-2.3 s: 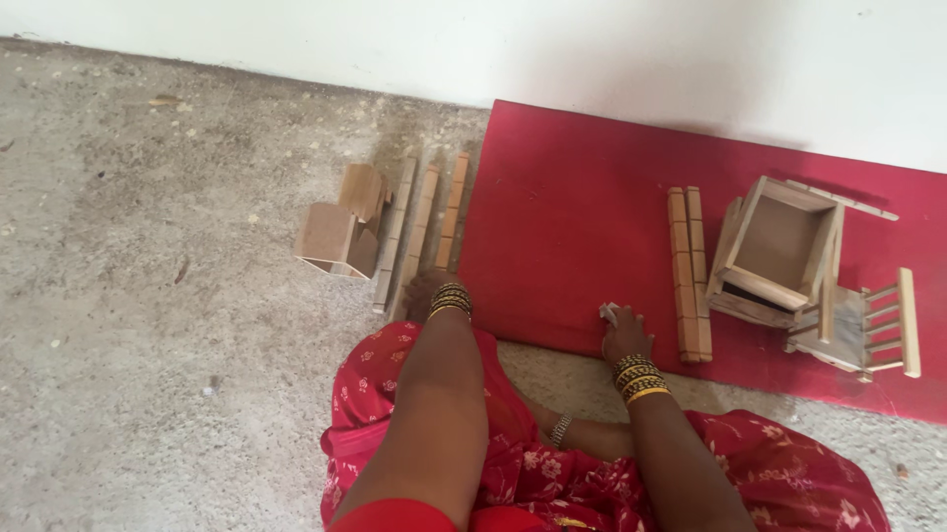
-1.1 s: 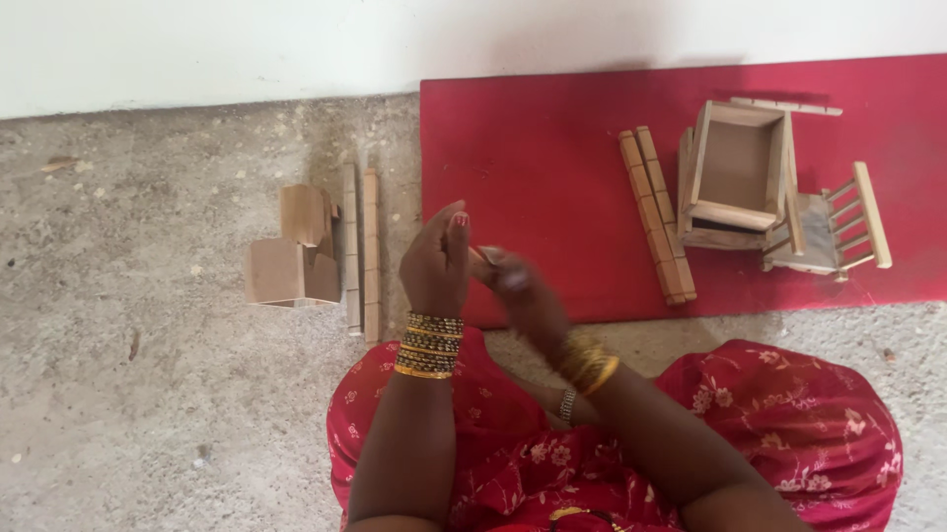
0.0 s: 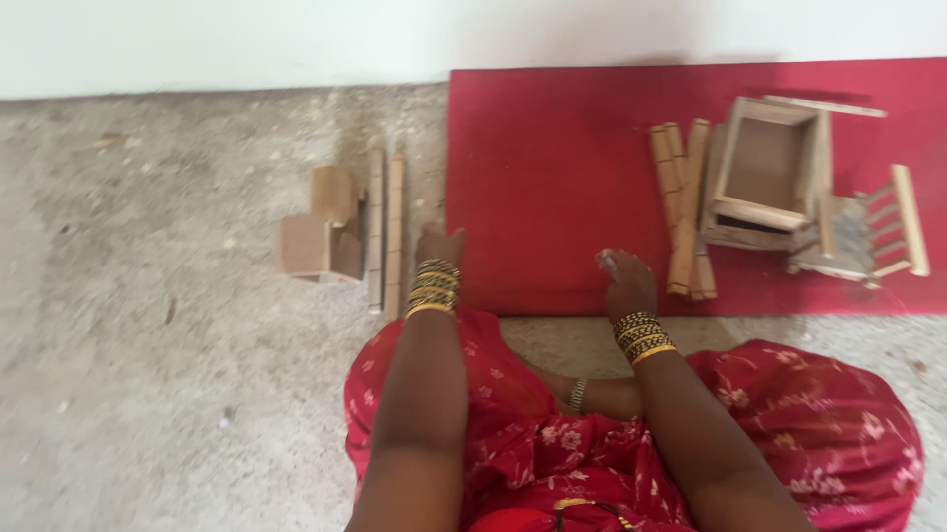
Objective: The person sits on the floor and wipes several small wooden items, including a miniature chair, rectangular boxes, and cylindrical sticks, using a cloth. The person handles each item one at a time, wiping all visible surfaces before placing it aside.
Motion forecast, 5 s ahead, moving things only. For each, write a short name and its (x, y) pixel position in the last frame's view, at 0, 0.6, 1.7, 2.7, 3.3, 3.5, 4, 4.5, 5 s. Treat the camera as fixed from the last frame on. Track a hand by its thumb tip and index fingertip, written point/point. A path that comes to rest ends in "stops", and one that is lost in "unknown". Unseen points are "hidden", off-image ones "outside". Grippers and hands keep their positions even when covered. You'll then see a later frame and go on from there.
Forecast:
grey wiping cloth: (605, 262) (604, 282) (620, 250) (651, 260) (653, 258) (644, 264) (594, 273) (580, 291) (570, 287)
tan notched wooden stick: (690, 207) (690, 207) (690, 207) (690, 207) (690, 207) (671, 188) (646, 202) stops
tan notched wooden stick: (395, 236) (409, 220) (552, 268) (636, 187) (635, 206) (631, 219) stops
greyish notched wooden stick: (374, 231) (374, 231) (374, 231) (374, 231) (374, 231) (374, 231) (374, 231) (377, 225) (400, 210)
left hand: (466, 226)/(428, 219) (437, 254)/(390, 267) (502, 315)/(507, 274) (490, 262)/(461, 215) (501, 270)/(476, 232) (510, 270)/(485, 233) (451, 229)/(414, 217) (398, 259)/(363, 262) (392, 255)/(376, 266)
right hand: (610, 263)/(601, 250) (608, 295)/(601, 265) (612, 251)/(618, 234) (637, 266)/(654, 250) (652, 259)/(661, 238) (641, 266)/(640, 250) (599, 277)/(587, 274) (584, 299)/(573, 270) (575, 296)/(559, 267)

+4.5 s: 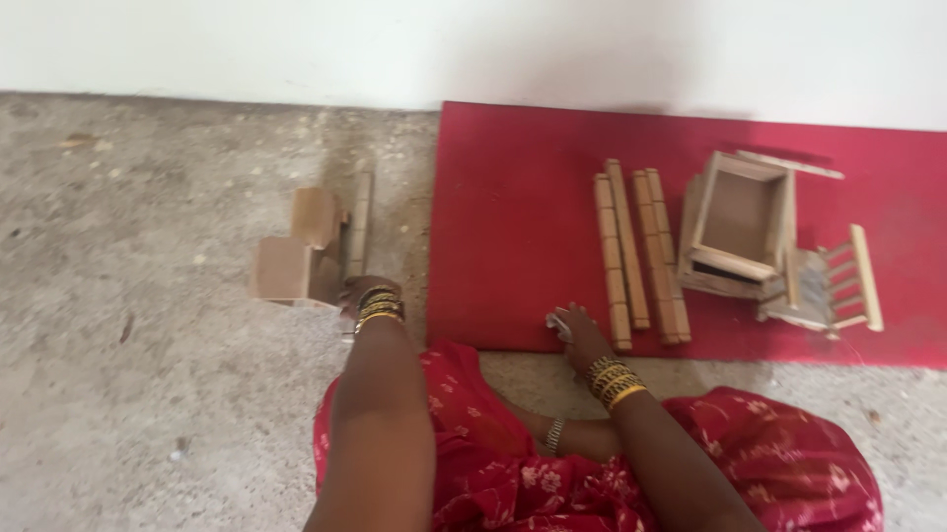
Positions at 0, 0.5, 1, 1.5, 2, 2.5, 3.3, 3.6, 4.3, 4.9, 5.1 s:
grey wiping cloth: (558, 324) (548, 319) (544, 318) (571, 292) (513, 300) (596, 296) (570, 315) (578, 304) (536, 256) (541, 292) (584, 290)
greyish notched wooden stick: (358, 248) (383, 235) (387, 211) (503, 290) (509, 277) (574, 210) (668, 270) stops
wooden toy truck: (303, 254) (303, 254) (303, 254) (303, 254) (303, 254) (303, 254) (302, 242) (378, 225) (497, 279) (498, 283) (505, 286)
left hand: (377, 282)/(340, 284) (371, 278)/(353, 289) (380, 217)/(363, 221) (467, 221)/(457, 225) (493, 227)/(494, 210) (454, 210)/(402, 175) (263, 229)/(275, 238) (348, 209)/(343, 202) (479, 256)/(509, 259) (490, 254)/(496, 268) (473, 256)/(484, 256)
right hand: (561, 332)/(552, 302) (553, 329)/(538, 299) (547, 331)/(533, 299) (560, 290)/(558, 282) (490, 302)/(504, 293) (586, 307)/(593, 306) (572, 310)/(567, 304) (575, 311)/(567, 296) (525, 255)/(548, 229) (530, 299)/(539, 280) (608, 268)/(590, 265)

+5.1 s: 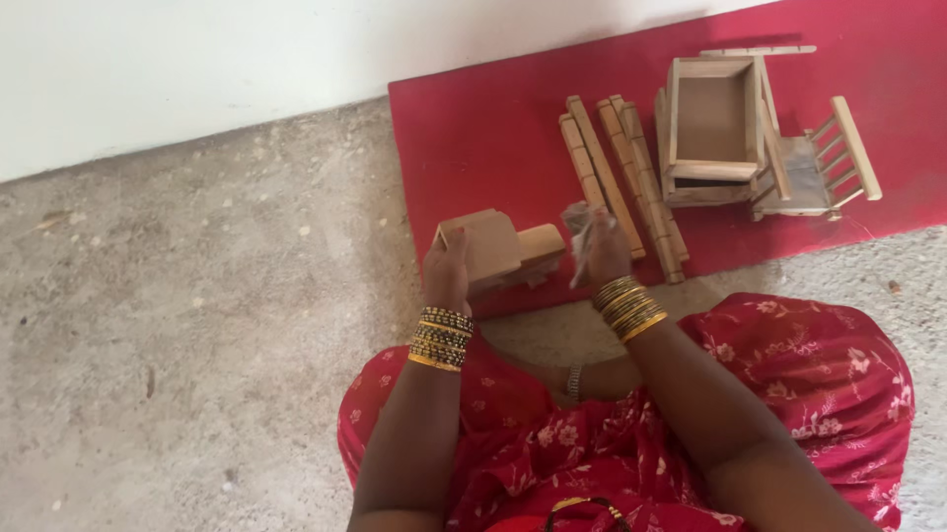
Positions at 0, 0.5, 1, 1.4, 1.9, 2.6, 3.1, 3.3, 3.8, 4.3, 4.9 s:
grey wiping cloth: (579, 236) (562, 277) (570, 265) (558, 273) (543, 283) (586, 302) (588, 303) (578, 303) (585, 280) (565, 261) (564, 288)
wooden toy truck: (496, 253) (511, 259) (515, 259) (509, 260) (518, 253) (290, 215) (294, 224) (293, 230) (286, 239) stops
left hand: (458, 231)/(470, 228) (488, 236)/(497, 238) (491, 235)/(496, 234) (491, 240)/(492, 238) (491, 230)/(497, 231) (281, 202)/(273, 195) (271, 238)/(287, 249) (272, 250)/(275, 295) (417, 185)/(417, 186) (568, 262)/(578, 258) (534, 273)/(548, 270)
right hand: (597, 208)/(579, 210) (549, 278)/(564, 241) (577, 233)/(568, 238) (531, 276)/(540, 258) (551, 254)/(583, 227) (581, 287)/(569, 262) (577, 285)/(569, 260) (565, 286)/(571, 246) (602, 263)/(596, 240) (588, 264)/(580, 259) (571, 294)/(557, 261)

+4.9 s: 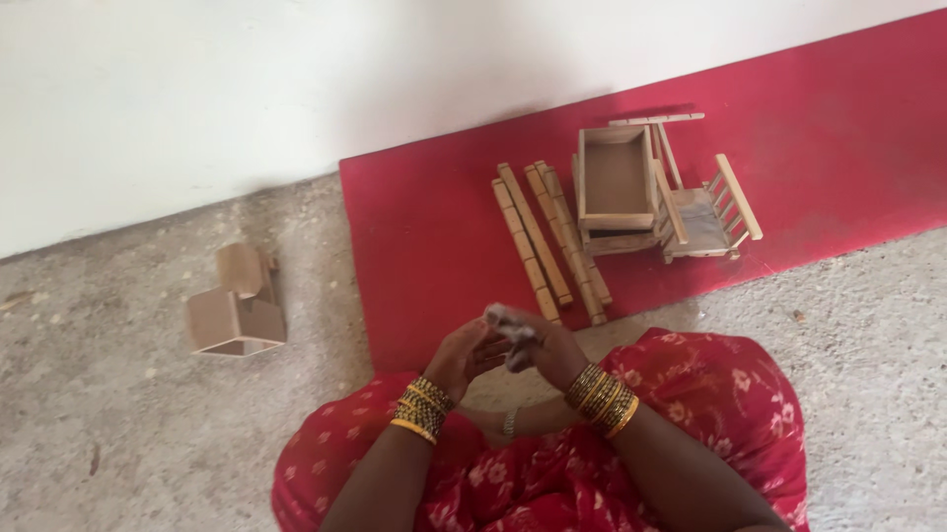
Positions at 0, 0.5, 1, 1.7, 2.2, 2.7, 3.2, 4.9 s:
grey wiping cloth: (512, 337) (657, 263) (652, 263) (635, 262) (556, 296) (690, 226) (602, 303) (696, 263)
greyish notched wooden stick: (574, 245) (574, 245) (555, 242) (615, 296) (560, 257) (611, 300) (601, 273) (465, 222)
left hand: (481, 324)/(497, 320) (592, 333)/(554, 306) (549, 304)/(540, 312) (567, 401)/(551, 392) (553, 375)/(538, 354) (578, 425)/(588, 416) (567, 386)/(553, 374) (455, 318)/(445, 316)
right hand: (518, 342)/(504, 312) (667, 265)/(668, 253) (658, 264)/(663, 250) (626, 258)/(617, 261) (556, 316)/(560, 294) (656, 238)/(641, 237) (578, 290)/(581, 288) (746, 232)/(724, 233)

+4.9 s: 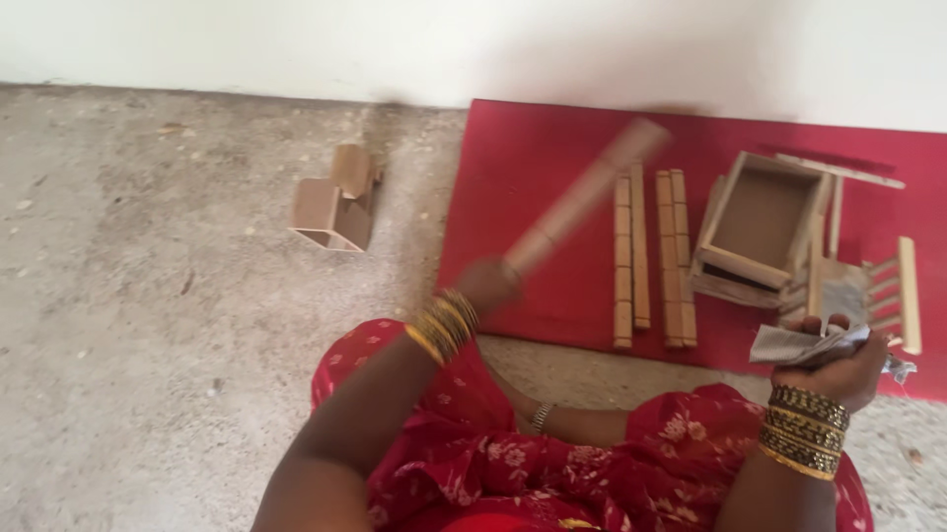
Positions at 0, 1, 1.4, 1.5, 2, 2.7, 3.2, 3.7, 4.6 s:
grey wiping cloth: (806, 344) (768, 346) (756, 347) (752, 343) (646, 297) (805, 315) (801, 335) (798, 340) (755, 315)
tan notched wooden stick: (639, 245) (639, 245) (639, 245) (639, 245) (639, 245) (639, 245) (639, 245) (639, 245) (607, 229)
tan notched wooden stick: (623, 265) (623, 265) (623, 265) (617, 248) (648, 272) (680, 370) (448, 193) (431, 209) (431, 209)
greyish notched wooden stick: (577, 204) (406, 211) (406, 211) (406, 211) (406, 211) (406, 211) (406, 211) (388, 199) (400, 218)
left hand: (521, 292)/(512, 287) (464, 245)/(443, 225) (618, 350)/(591, 305) (605, 340)/(581, 305) (583, 362)/(582, 359) (554, 420)/(556, 396) (437, 251)/(426, 244) (414, 244)/(390, 228) (574, 297)/(572, 284)
right hand: (888, 336)/(858, 326) (850, 330)/(809, 320) (839, 337)/(801, 323) (834, 333)/(795, 319) (641, 302)/(628, 303) (744, 313)/(744, 300) (835, 319)/(828, 325) (824, 315)/(816, 316) (773, 308)/(754, 299)

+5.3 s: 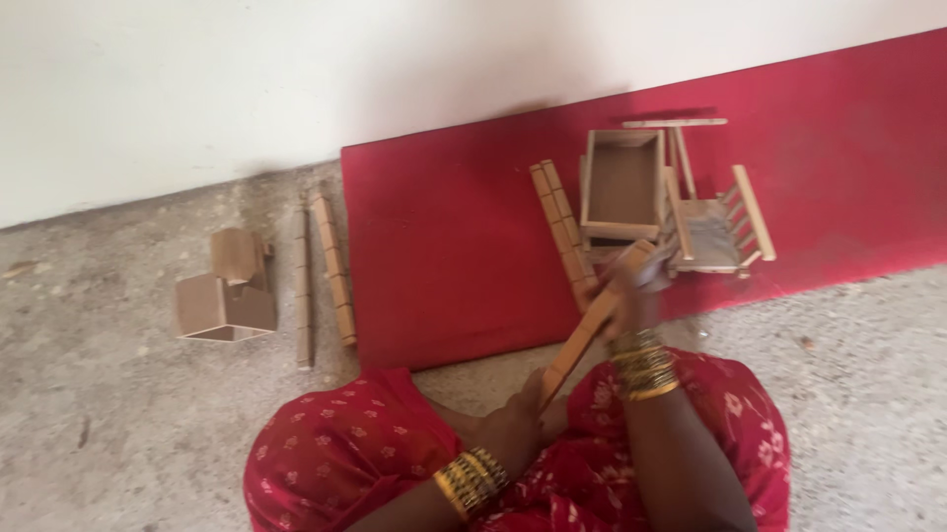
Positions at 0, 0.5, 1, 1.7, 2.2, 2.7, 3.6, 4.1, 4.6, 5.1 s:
grey wiping cloth: (648, 269) (558, 321) (637, 294) (664, 293) (598, 316) (616, 315) (571, 330) (569, 316) (594, 306) (634, 276)
tan notched wooden stick: (595, 318) (557, 290) (589, 320) (609, 328) (577, 297) (595, 314) (560, 324) (569, 283) (361, 224) (356, 261)
left hand: (541, 414)/(532, 364) (533, 395)/(522, 385) (547, 401)/(535, 397) (576, 424)/(578, 413) (555, 398)/(544, 371) (561, 429)/(574, 408) (536, 359)/(559, 395) (543, 351)/(565, 382) (389, 258)/(380, 274) (348, 294)/(327, 305)
right hand: (608, 267)/(601, 273) (528, 313)/(527, 315) (593, 284)/(588, 285) (633, 275)/(622, 282) (612, 296)/(577, 287) (615, 289)/(584, 281) (576, 330)/(552, 327) (573, 308)/(550, 315) (595, 297)/(580, 297) (624, 275)/(631, 271)

